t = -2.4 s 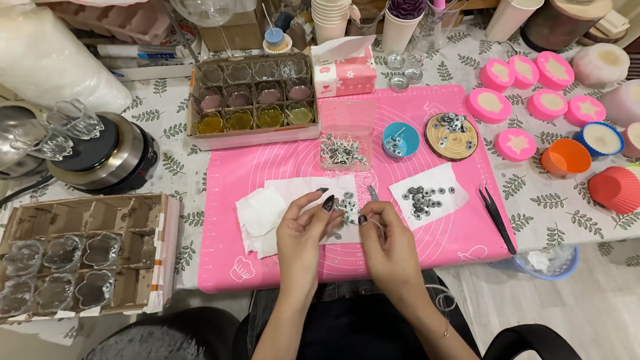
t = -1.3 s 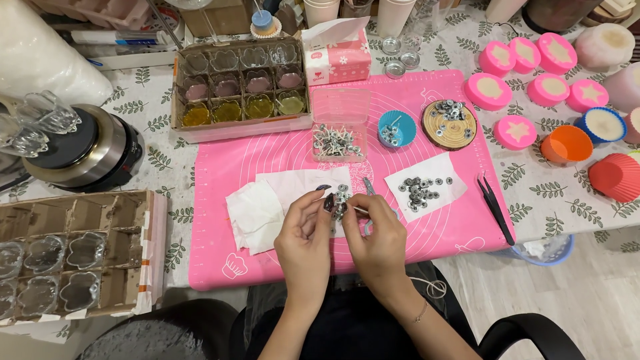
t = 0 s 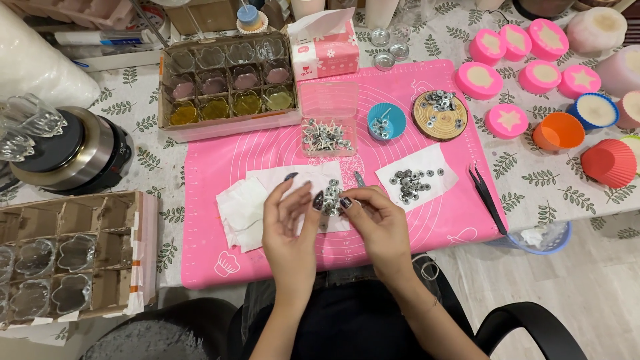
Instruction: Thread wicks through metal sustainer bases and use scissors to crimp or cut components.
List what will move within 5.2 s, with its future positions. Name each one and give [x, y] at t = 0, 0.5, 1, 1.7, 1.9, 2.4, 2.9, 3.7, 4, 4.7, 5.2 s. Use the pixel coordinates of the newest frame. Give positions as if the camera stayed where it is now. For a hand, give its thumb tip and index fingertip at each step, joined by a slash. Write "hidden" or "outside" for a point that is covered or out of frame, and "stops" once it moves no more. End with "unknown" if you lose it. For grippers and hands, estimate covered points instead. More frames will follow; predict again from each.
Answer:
light blue scissors: [362, 184] [362, 199] [360, 200] [364, 186] [335, 235] [312, 232] [305, 238] [332, 221] [341, 189] [327, 193] [327, 193]
long white wick string: [358, 205] [334, 209] [323, 218] [323, 215] [318, 210] [309, 213] [306, 212] [327, 205] [336, 202] [337, 194] [288, 181]
metal wick sustainer base: [337, 204] [313, 196] [298, 200] [308, 199] [305, 197] [301, 196] [298, 194] [316, 130] hidden hidden hidden
metal wick sustainer base: hidden hidden hidden hidden hidden hidden hidden hidden hidden [315, 175] [302, 181]
left hand: [316, 206]/[292, 181] [309, 204]/[292, 184] [295, 207]/[280, 188] [303, 208]/[293, 192] [297, 205]/[287, 189] [292, 205]/[285, 192] [290, 203]/[283, 194] [307, 133]/[310, 119] [316, 186]/[318, 169] [311, 180]/[311, 169] [291, 185]/[290, 175]
right hand: [348, 204]/[342, 196] [368, 222]/[376, 199] [375, 220]/[374, 194] [359, 203]/[375, 178] [341, 231]/[328, 226] [327, 231]/[302, 233] [322, 226]/[299, 232] [377, 203]/[323, 188] [358, 193]/[356, 155] [331, 203]/[334, 188] [331, 201]/[320, 187]

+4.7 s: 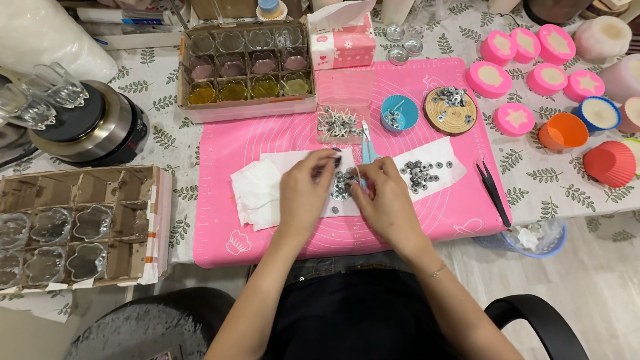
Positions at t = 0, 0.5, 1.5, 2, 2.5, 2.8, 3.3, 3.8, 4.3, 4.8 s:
light blue scissors: [368, 149] [368, 149] [368, 149] [368, 149] [368, 149] [368, 149] [384, 157] [386, 156] [348, 190] [350, 194]
long white wick string: [358, 178] [310, 163] [329, 168] [326, 168] [331, 171] [340, 181] [343, 193] [363, 223] [331, 197] [333, 199]
metal wick sustainer base: [337, 158] [324, 164] [325, 163] [319, 166] [335, 171] [339, 176] [322, 167] stops
left hand: [333, 163]/[334, 153] [313, 167]/[312, 157] [316, 166]/[315, 154] [309, 169]/[311, 150] [317, 170]/[314, 143] [331, 179]/[315, 148] [315, 173]/[303, 154] [317, 173]/[304, 154] stops
right hand: [352, 186]/[355, 172] [352, 185]/[340, 171] [336, 172]/[338, 164] [336, 173]/[335, 164] [345, 173]/[352, 143] [349, 180]/[354, 154] [368, 180]/[391, 156] [380, 174]/[384, 163] [358, 200]/[326, 211] [355, 200]/[324, 210]

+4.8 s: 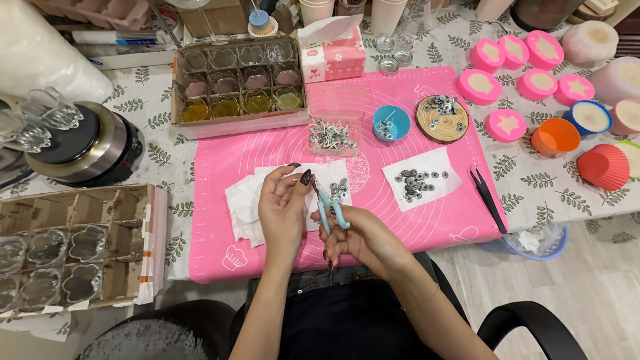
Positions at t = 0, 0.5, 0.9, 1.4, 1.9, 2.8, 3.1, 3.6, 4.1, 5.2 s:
light blue scissors: [327, 205] [330, 213] [371, 202] [367, 175] [367, 175] [367, 175] [367, 175] [367, 175] [367, 175] [368, 184]
long white wick string: [322, 208] [323, 207] [401, 263] [330, 193] [368, 225] [353, 196] [347, 197] [346, 196] [345, 195] [359, 233]
metal wick sustainer base: [310, 177] [312, 178] [311, 133] hidden hidden hidden hidden hidden hidden hidden
metal wick sustainer base: hidden hidden hidden hidden [343, 186] [313, 165] [321, 170] [330, 180] [336, 186] [322, 184]
left hand: [304, 183]/[293, 169] [305, 185]/[292, 172] [305, 146]/[303, 132] [320, 185]/[311, 156] [335, 188]/[324, 153] [310, 178]/[310, 166] [315, 179]/[317, 169] [322, 181]/[318, 168] [329, 187]/[321, 171] [316, 187]/[312, 175]
right hand: [342, 208]/[313, 219] [333, 219]/[319, 215] [376, 213]/[357, 188] [334, 204]/[336, 185] [366, 188]/[360, 180] [342, 196]/[339, 188] [341, 197]/[339, 192] [340, 197]/[342, 194] [340, 197]/[338, 193] [365, 210]/[381, 186]

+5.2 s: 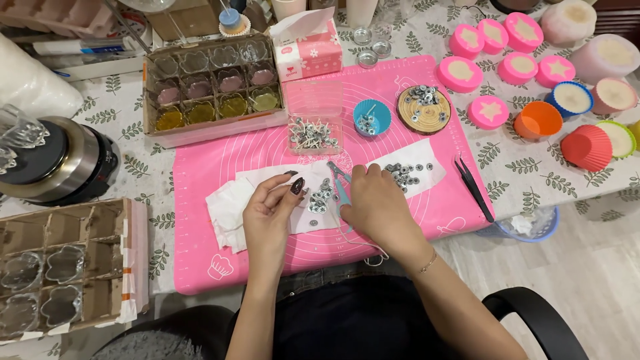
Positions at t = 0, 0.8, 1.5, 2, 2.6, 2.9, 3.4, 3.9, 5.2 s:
light blue scissors: [342, 185] [332, 208] [320, 210] [319, 212] [322, 210] [322, 209] [327, 210] [342, 213] [352, 166]
long white wick string: [343, 232] [316, 201] [315, 218] [312, 215] [312, 215] [312, 212] [315, 210] hidden [324, 185]
metal wick sustainer base: [302, 185] [296, 181] [300, 184] [297, 184] [301, 186] [300, 182] [309, 184] [296, 157] hidden
left hand: [296, 189]/[292, 177] [290, 186]/[293, 179] [296, 190]/[295, 182] [291, 189]/[292, 186] [294, 191]/[293, 189] [295, 188]/[294, 185] [301, 190]/[296, 183] [288, 163]/[282, 156] [285, 195]/[282, 179]
right hand: [349, 208]/[363, 182] [348, 215]/[326, 220] [347, 204]/[308, 229] [342, 209]/[305, 228] [340, 205]/[306, 227] [344, 208]/[304, 227] [336, 217]/[306, 224] [345, 217]/[304, 221] [321, 191]/[320, 181]

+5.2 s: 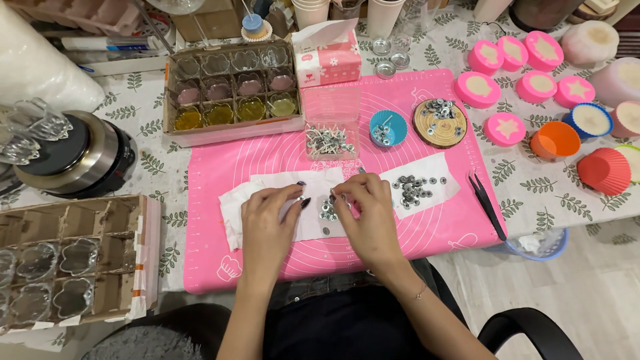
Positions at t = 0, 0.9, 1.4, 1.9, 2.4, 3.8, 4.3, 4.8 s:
light blue scissors: [363, 173] [363, 173] [363, 173] [363, 173] [363, 173] [363, 199] [337, 245] [325, 226]
long white wick string: [340, 197] [331, 203] [348, 211] [342, 258] [344, 255] [327, 251] [317, 225] [317, 229]
metal wick sustainer base: [305, 199] [323, 195] [335, 198] [333, 203] [338, 205] [301, 195] [304, 198] [310, 193]
left hand: [301, 205]/[299, 189] [316, 204]/[327, 196] [325, 203]/[330, 194] [321, 201]/[327, 193] [329, 209]/[330, 199] [292, 204]/[294, 193] [296, 202]/[281, 185] [302, 199]/[284, 188]
right hand: [337, 203]/[337, 193] [341, 210]/[343, 203] [343, 211]/[346, 205] [342, 211]/[341, 205] [342, 208]/[336, 206] [375, 217]/[380, 195] [342, 255]/[326, 250] [329, 235]/[309, 233]

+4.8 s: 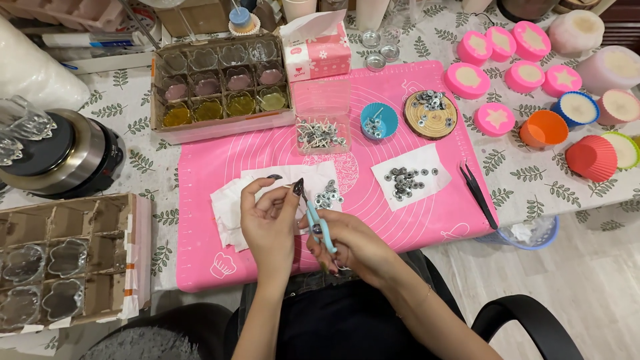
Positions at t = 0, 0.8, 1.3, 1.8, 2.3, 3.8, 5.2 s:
light blue scissors: [315, 218] [367, 192] [352, 183] stops
long white wick string: [310, 222] [329, 253] [329, 252] [329, 251] [343, 253] [327, 258] [318, 257]
metal wick sustainer base: hidden hidden hidden [324, 186] [312, 191] [311, 192] [314, 202]
left hand: [294, 192]/[275, 181] [286, 148]/[281, 133] [319, 196]/[324, 174] [320, 185]/[320, 171] [305, 194]/[305, 177] [303, 197]/[299, 179] [293, 195]/[278, 166]
right hand: [321, 228]/[301, 227] [369, 216]/[377, 187] [330, 211]/[333, 193] [332, 206]/[328, 201] [338, 203]/[332, 201] [321, 210]/[318, 209] [319, 209]/[323, 185]

